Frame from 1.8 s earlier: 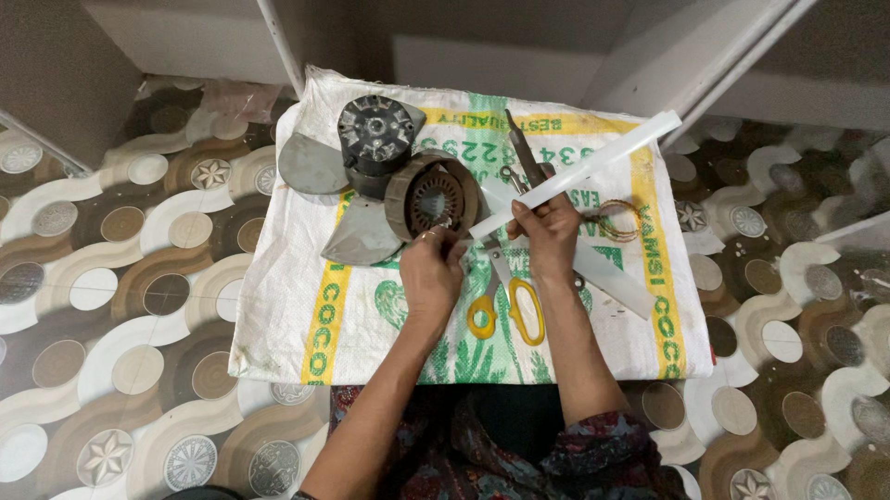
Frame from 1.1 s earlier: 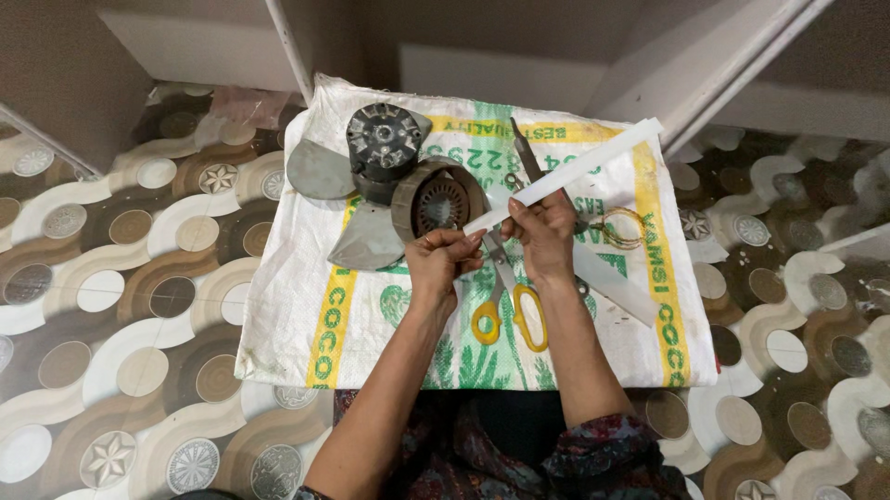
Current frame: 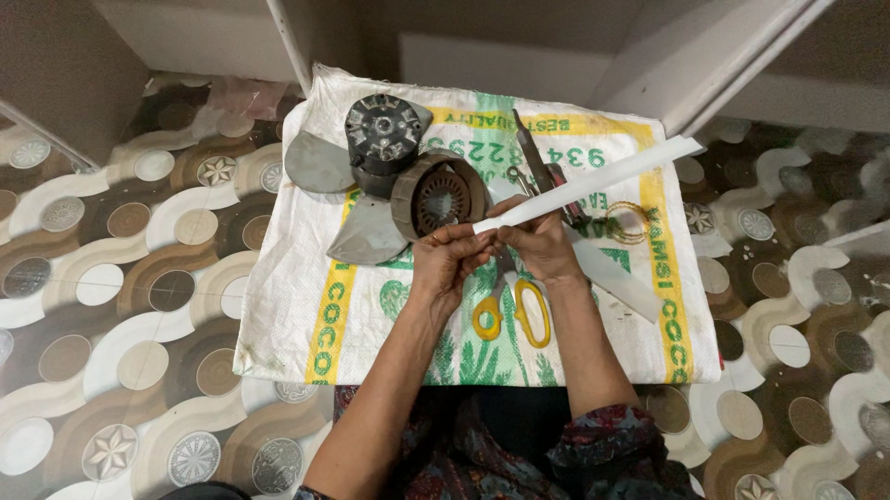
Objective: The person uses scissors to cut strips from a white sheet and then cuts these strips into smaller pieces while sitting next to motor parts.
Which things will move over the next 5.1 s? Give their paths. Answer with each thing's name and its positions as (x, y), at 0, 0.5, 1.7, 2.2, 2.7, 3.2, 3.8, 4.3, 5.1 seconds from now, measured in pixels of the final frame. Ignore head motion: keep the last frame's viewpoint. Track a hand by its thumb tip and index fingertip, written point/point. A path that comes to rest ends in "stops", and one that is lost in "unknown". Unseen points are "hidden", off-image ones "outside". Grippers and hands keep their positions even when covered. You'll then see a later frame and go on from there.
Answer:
narrow white plastic strip: (587, 185) (584, 183) (574, 177) (574, 173) (547, 173) (528, 165) (526, 126) (543, 167) (548, 170)
yellow-handled scissors: (506, 289) (506, 289) (506, 289) (506, 289) (506, 289) (503, 280) (538, 316) (516, 274) (522, 273)
left hand: (479, 235)/(479, 228) (474, 235)/(480, 227) (473, 239)/(480, 231) (474, 234)/(479, 232) (471, 228)/(471, 229) (462, 217)/(460, 224) (454, 197)/(451, 203) (469, 209)/(467, 212) (475, 206)/(472, 212)
right hand: (499, 232)/(494, 216) (502, 233)/(497, 214) (498, 234)/(491, 220) (493, 239)/(488, 225) (480, 239)/(483, 219) (494, 318)/(521, 279) (561, 343)/(543, 318) (555, 286)/(521, 275) (580, 288)/(527, 273)

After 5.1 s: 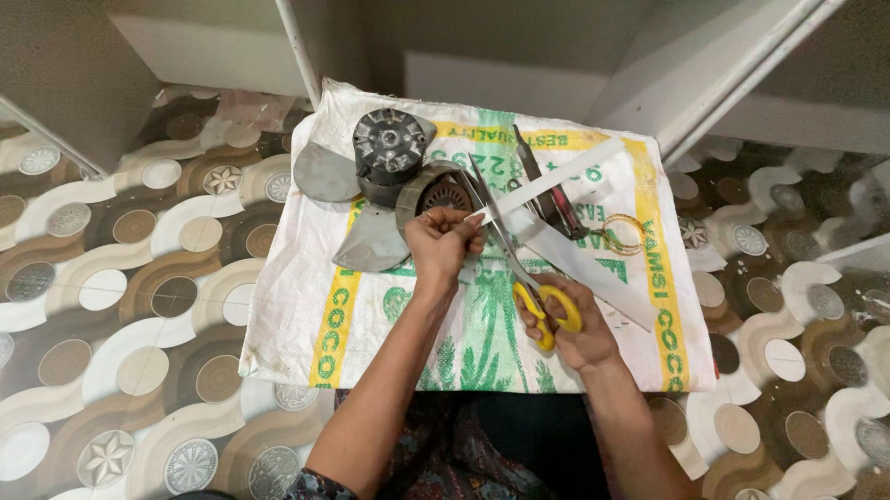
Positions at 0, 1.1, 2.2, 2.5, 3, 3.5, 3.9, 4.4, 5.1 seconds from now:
narrow white plastic strip: (548, 182) (574, 190) (527, 185) (527, 185) (531, 180) (502, 238) (517, 243) (510, 157) (547, 177)
yellow-handled scissors: (523, 278) (519, 281) (526, 255) (523, 272) stops
left hand: (478, 215)/(474, 221) (486, 227)/(484, 228) (453, 275)/(455, 274) (457, 280)/(459, 280) (450, 281)/(455, 273) (458, 270)/(453, 258) (466, 287)/(458, 280) (469, 280)/(459, 277) (474, 233)/(473, 234)
right hand: (578, 294)/(528, 280) (559, 313)/(521, 287) (512, 267)/(534, 258) (485, 230)/(514, 234) (500, 234)/(514, 228) (500, 229)/(516, 234) (521, 240)/(531, 239) (484, 223)/(487, 215) (498, 222)/(502, 212)

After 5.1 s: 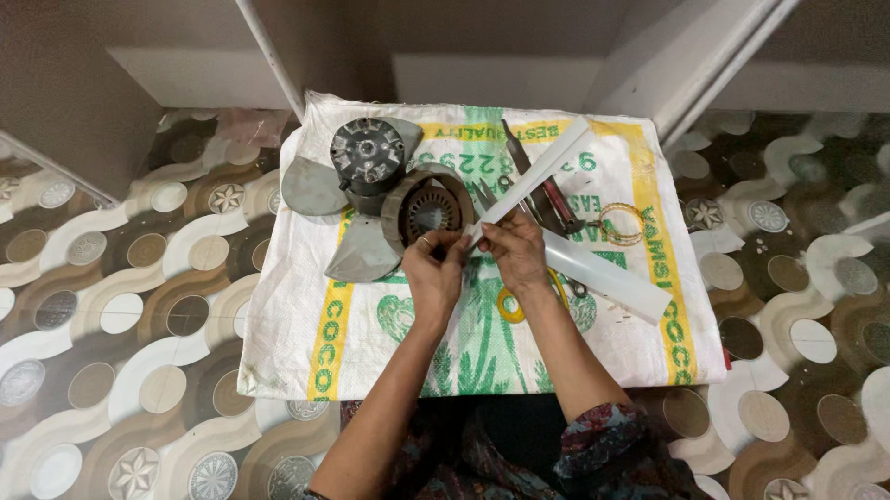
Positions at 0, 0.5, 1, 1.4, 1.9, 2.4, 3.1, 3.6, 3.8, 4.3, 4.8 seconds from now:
narrow white plastic strip: (530, 179) (528, 185) (533, 196) (536, 197) (533, 195) (540, 199) (532, 194) (528, 194) (528, 198) (531, 197) (534, 205)
right hand: (488, 225)/(491, 216) (489, 226)/(488, 218) (493, 223)/(489, 227) (491, 221)/(484, 226) (488, 225)/(482, 226) (491, 227)/(487, 226) (483, 233)/(480, 229) stops

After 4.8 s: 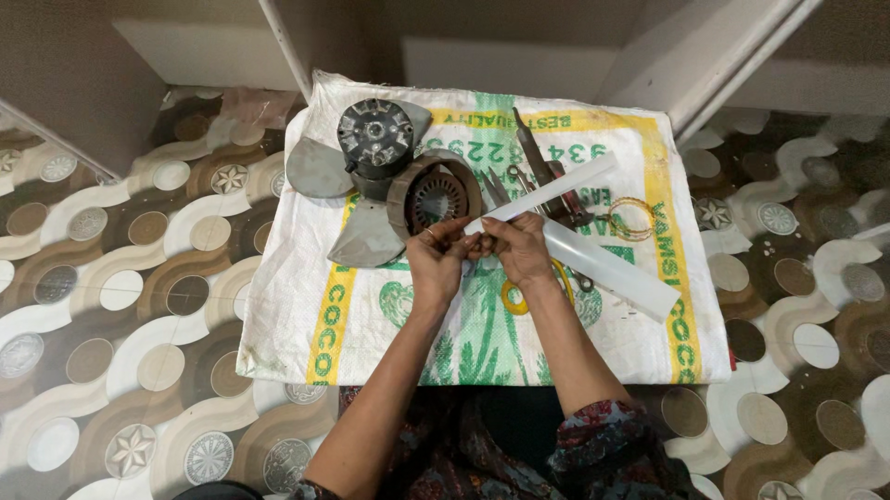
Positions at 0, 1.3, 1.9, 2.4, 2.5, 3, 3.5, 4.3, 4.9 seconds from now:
narrow white plastic strip: (542, 193) (544, 194) (544, 195) (538, 193) (539, 194) (523, 176) (512, 170) (490, 146) (529, 167)
yellow-handled scissors: (524, 265) (524, 265) (524, 265) (524, 265) (524, 265) (519, 253) (523, 255) (542, 290) (511, 267)
left hand: (471, 236)/(471, 220) (470, 235)/(471, 218) (466, 227)/(465, 220) (474, 227)/(473, 231) (467, 226)/(471, 231) (453, 215)/(457, 219) (451, 210)/(454, 214) (437, 190)/(439, 193) (461, 207)/(463, 209)
right hand: (486, 221)/(485, 220) (481, 225)/(480, 223) (481, 225)/(482, 225) (479, 227)/(477, 228) (478, 228)/(476, 228) (499, 286)/(526, 266) (521, 283)/(535, 258) (572, 318)/(549, 295) (555, 282)/(515, 269)

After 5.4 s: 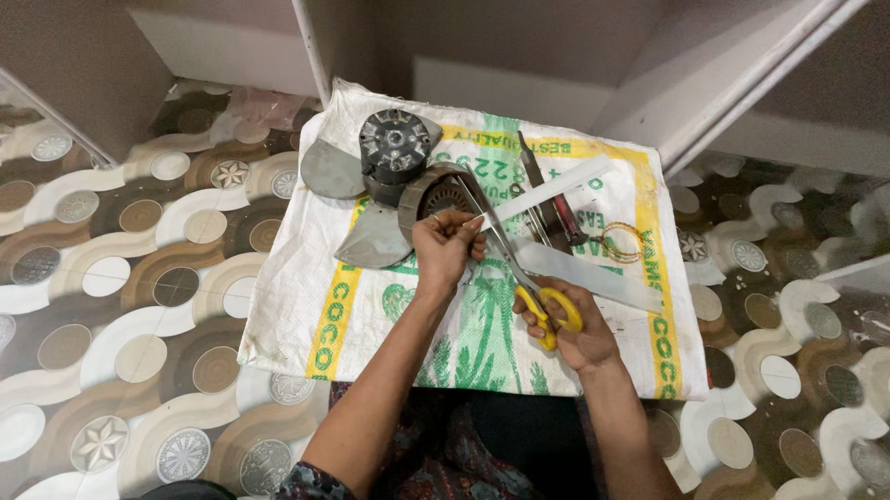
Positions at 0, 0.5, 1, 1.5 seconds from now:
narrow white plastic strip: (542, 192) (555, 191) (562, 194) (563, 200)
right hand: (563, 302)/(526, 282) (555, 307)/(531, 292) (552, 323)/(521, 294) (558, 310)/(528, 296)

